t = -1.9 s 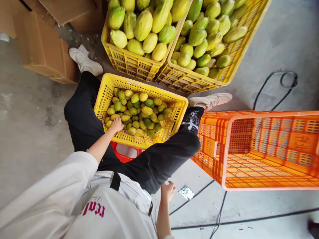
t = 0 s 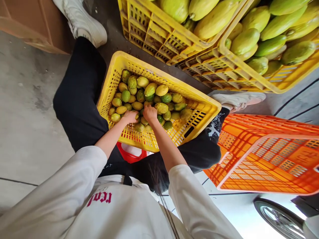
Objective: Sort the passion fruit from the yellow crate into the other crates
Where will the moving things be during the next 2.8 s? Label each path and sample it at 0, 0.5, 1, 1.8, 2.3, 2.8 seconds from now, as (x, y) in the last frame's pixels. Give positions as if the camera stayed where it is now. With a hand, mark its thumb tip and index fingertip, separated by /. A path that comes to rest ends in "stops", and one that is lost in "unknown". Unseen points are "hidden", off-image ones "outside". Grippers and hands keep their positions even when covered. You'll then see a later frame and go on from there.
yellow passion fruit: hidden hidden hidden (150, 115) (175, 131) (155, 156)
yellow passion fruit: hidden hidden hidden hidden (132, 122) (124, 142)
left hand: (137, 122)/(137, 116) (137, 123)/(137, 116) (138, 121)/(138, 117) (135, 123)/(133, 118) (127, 115)/(135, 115) (131, 133)/(129, 134)
right hand: (145, 110)/(145, 109) (139, 113)/(138, 103) (138, 105)/(135, 103) (149, 113)/(152, 111) (185, 131)/(178, 125) (161, 152)/(159, 145)

